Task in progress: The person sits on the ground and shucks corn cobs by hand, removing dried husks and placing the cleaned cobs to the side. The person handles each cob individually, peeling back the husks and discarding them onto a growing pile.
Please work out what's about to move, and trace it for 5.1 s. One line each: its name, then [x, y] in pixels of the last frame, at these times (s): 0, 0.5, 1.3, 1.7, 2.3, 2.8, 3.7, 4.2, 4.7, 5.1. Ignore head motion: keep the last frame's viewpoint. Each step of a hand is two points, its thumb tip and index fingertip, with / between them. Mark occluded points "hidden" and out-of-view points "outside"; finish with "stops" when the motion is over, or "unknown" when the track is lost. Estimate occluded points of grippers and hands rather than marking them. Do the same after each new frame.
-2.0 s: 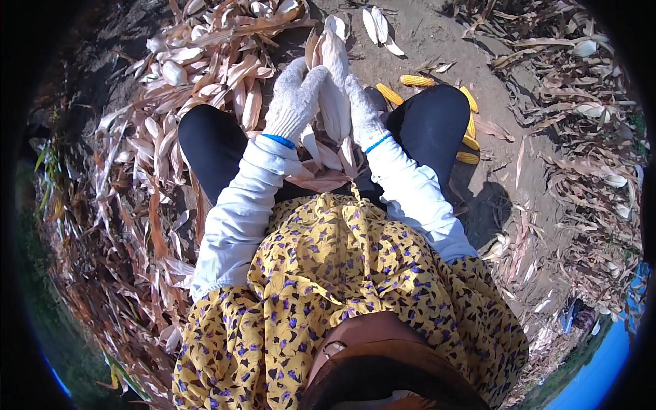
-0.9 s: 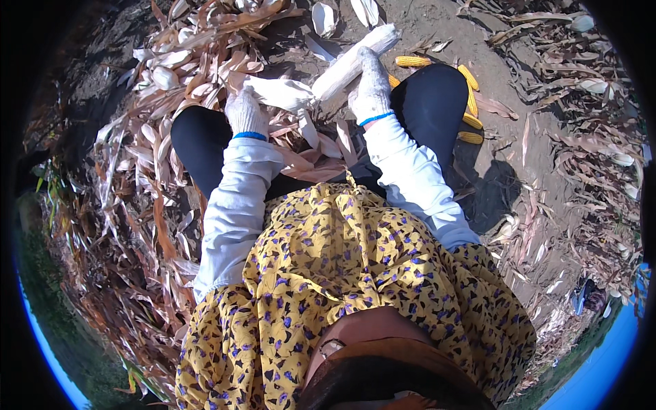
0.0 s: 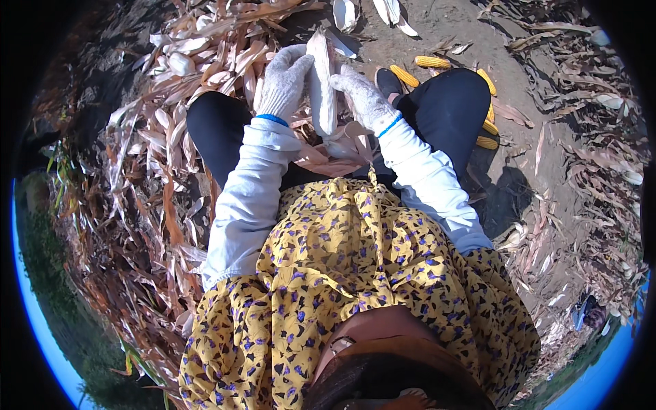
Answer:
first ear of corn: [322, 84] [314, 72] [324, 73] [336, 76] [365, 52] [378, 47] [327, 93] [331, 100] [367, 75] [367, 68]
left hand: [311, 56]/[312, 50] [289, 45]/[296, 35] [313, 50]/[312, 48] [310, 56]/[312, 53] [258, 58]/[265, 53] [223, 72]/[225, 66] [325, 59]/[322, 57] [324, 55]/[330, 62] [250, 72]/[252, 71] [373, 79]/[358, 62]
right hand: [333, 76]/[326, 69] [348, 63]/[338, 61] [319, 93]/[321, 73] [330, 78]/[328, 68] [368, 52]/[362, 51] [380, 46]/[382, 40] [331, 81]/[322, 71] [340, 66]/[336, 61] [412, 49]/[394, 44] [391, 47]/[376, 50]

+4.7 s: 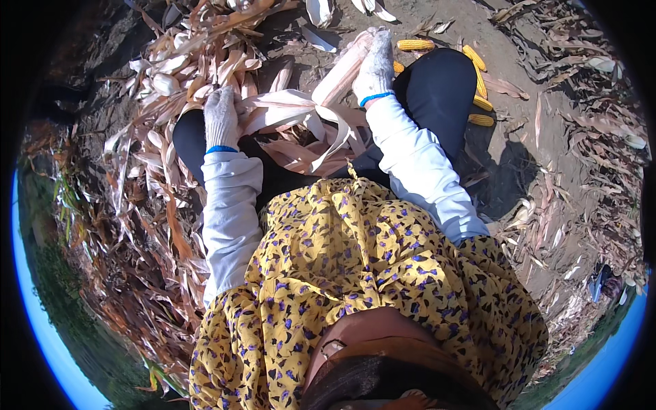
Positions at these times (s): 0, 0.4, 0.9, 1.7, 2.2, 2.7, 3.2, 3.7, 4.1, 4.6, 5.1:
first ear of corn: [344, 69] [342, 62] [278, 68] [321, 67] [340, 51] [339, 56] [346, 59] [339, 71] [328, 114] [464, 46] hidden
bunch of dried corn husk: hidden hidden hidden [242, 93] [272, 58] [273, 119] [272, 111] [313, 132] hidden hidden hidden
left hand: [228, 85]/[229, 83] [347, 73]/[331, 58] [274, 56]/[280, 57] [275, 54]/[278, 51] [325, 76]/[322, 47] [326, 93]/[316, 83] [334, 106]/[326, 96] [335, 99]/[336, 89] [292, 72]/[299, 75] [313, 110]/[305, 103] [260, 100]/[259, 102]
right hand: [386, 35]/[368, 33] [365, 37]/[350, 41] [347, 45]/[332, 51] [317, 58]/[316, 59] [325, 52]/[332, 51] [335, 46]/[334, 43] [340, 42]/[337, 45] [317, 71]/[334, 58] [304, 114]/[315, 94] [471, 41]/[448, 31] outside

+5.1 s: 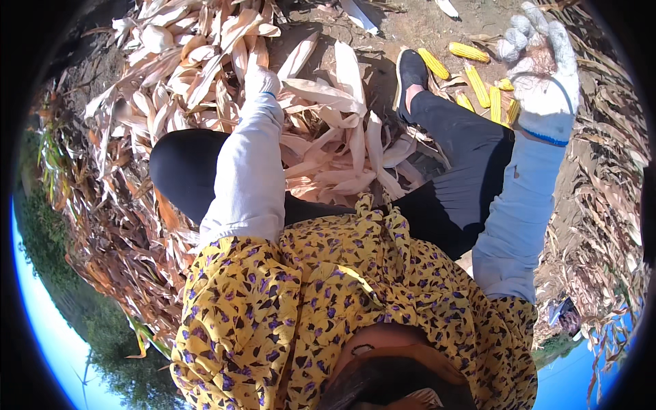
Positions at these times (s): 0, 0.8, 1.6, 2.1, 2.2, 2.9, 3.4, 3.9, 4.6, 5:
second ear of corn: [297, 56] [309, 29] [400, 75] [436, 63] [433, 63] [374, 72] [386, 50] [373, 75] [414, 48] [385, 60]
left hand: [270, 70]/[268, 70] [315, 55]/[294, 49] [366, 101]/[365, 89] [339, 132]/[351, 123] [345, 130]/[351, 125] [388, 87]/[382, 66] [391, 81]/[377, 44] [372, 84]/[375, 80] [381, 180]/[386, 164] [378, 77]/[381, 56]
right hand: [560, 33]/[518, 5] [483, 20]/[455, 3] [404, 89]/[373, 75] [461, 83]/[413, 61] [458, 84]/[405, 66] [425, 97]/[403, 89] [392, 81]/[365, 66] [392, 92]/[378, 70] [433, 60]/[394, 51] [401, 58]/[362, 52]

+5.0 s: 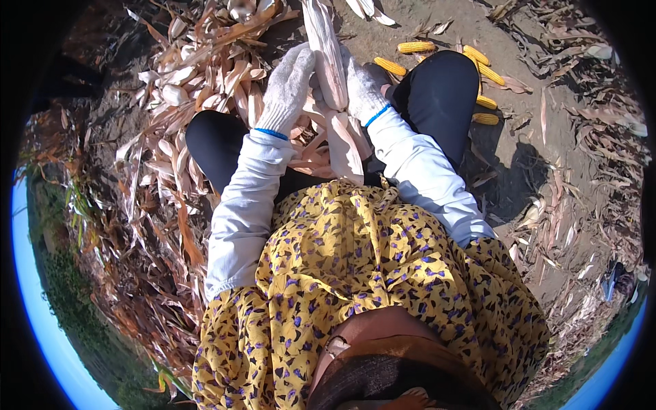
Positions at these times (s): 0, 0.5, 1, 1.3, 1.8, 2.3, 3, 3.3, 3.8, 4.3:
second ear of corn: [326, 56] [317, 63] [324, 69] [328, 69] [321, 67] [351, 61] [350, 52] [361, 52] [352, 64] [339, 51]
few pale husk leaves: hidden hidden hidden hidden hidden [272, 56] [333, 71] [292, 44] [364, 87] [283, 43]
left hand: [310, 55]/[315, 49] [314, 45]/[315, 40] [303, 47]/[317, 43] [317, 55]/[323, 45] [314, 52]/[319, 53] [254, 50]/[260, 43] [326, 71]/[324, 61] [306, 56]/[318, 66] [353, 87]/[352, 78] [305, 56]/[303, 71]
right hand: [338, 53]/[313, 60] [327, 64]/[314, 69] [324, 66]/[311, 64] [326, 66]/[311, 66] [339, 61]/[333, 57] [382, 41]/[366, 35] [343, 60]/[332, 59] [354, 56]/[350, 59] [346, 73]/[339, 70] [339, 60]/[325, 58]

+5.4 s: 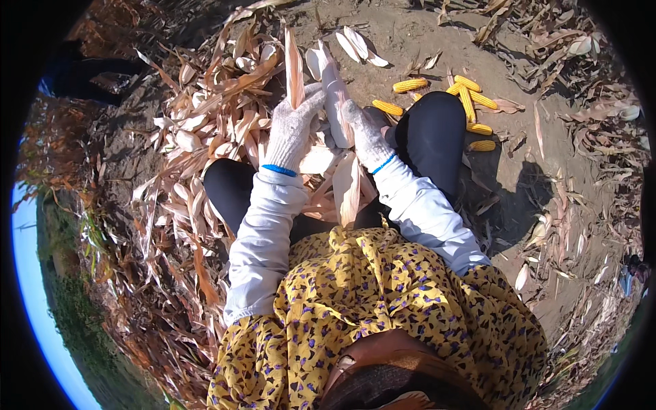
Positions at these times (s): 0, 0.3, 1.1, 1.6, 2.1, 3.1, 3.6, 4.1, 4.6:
second ear of corn: [335, 97] [333, 100] [328, 106] [329, 108] [323, 112] [329, 121] [330, 120] [332, 128] [333, 134]
few pale husk leaves: [294, 74] [297, 76] [301, 75] [292, 78] [295, 75] [285, 78] [292, 80] [278, 92] [294, 91]
left hand: [320, 96]/[322, 90] [325, 99]/[325, 92] [323, 98]/[323, 100] [321, 98]/[320, 100] [316, 102]/[316, 97] [317, 99]/[318, 94] [320, 98]/[321, 96] [317, 108]/[317, 103] [318, 120]/[317, 117]
right hand: [347, 102]/[327, 112] [348, 103]/[327, 119] [330, 128]/[326, 122] [323, 135]/[329, 116] [334, 117]/[328, 112] [334, 116]/[322, 119] [338, 114]/[327, 112] [320, 131]/[319, 117] [315, 141]/[312, 115]

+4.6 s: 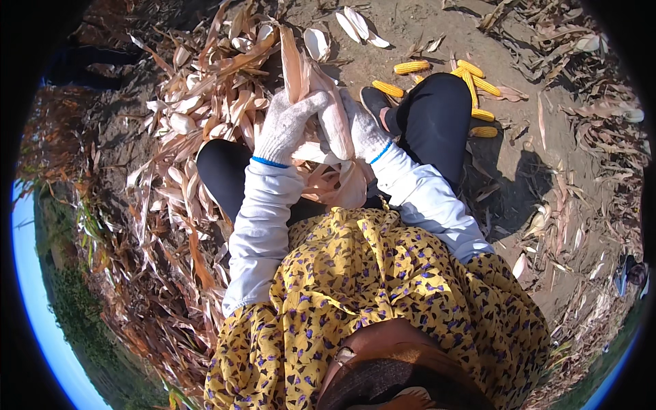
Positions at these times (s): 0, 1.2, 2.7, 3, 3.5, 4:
second ear of corn: [333, 113] [354, 93] [351, 89] [340, 86] [340, 93] [341, 92]
few pale husk leaves: [293, 68] [236, 78] [276, 79] [290, 83] [308, 56] [310, 31]
left hand: [318, 98]/[317, 95] [273, 81]/[277, 77] [298, 91]/[298, 101] [304, 97]/[314, 98] [326, 75]/[321, 82] [319, 64]/[327, 64]
right hand: [314, 120]/[311, 93] [393, 60]/[370, 63] [345, 83]/[341, 75] [324, 103]/[333, 84] [325, 112]/[336, 96] [331, 101]/[336, 97]

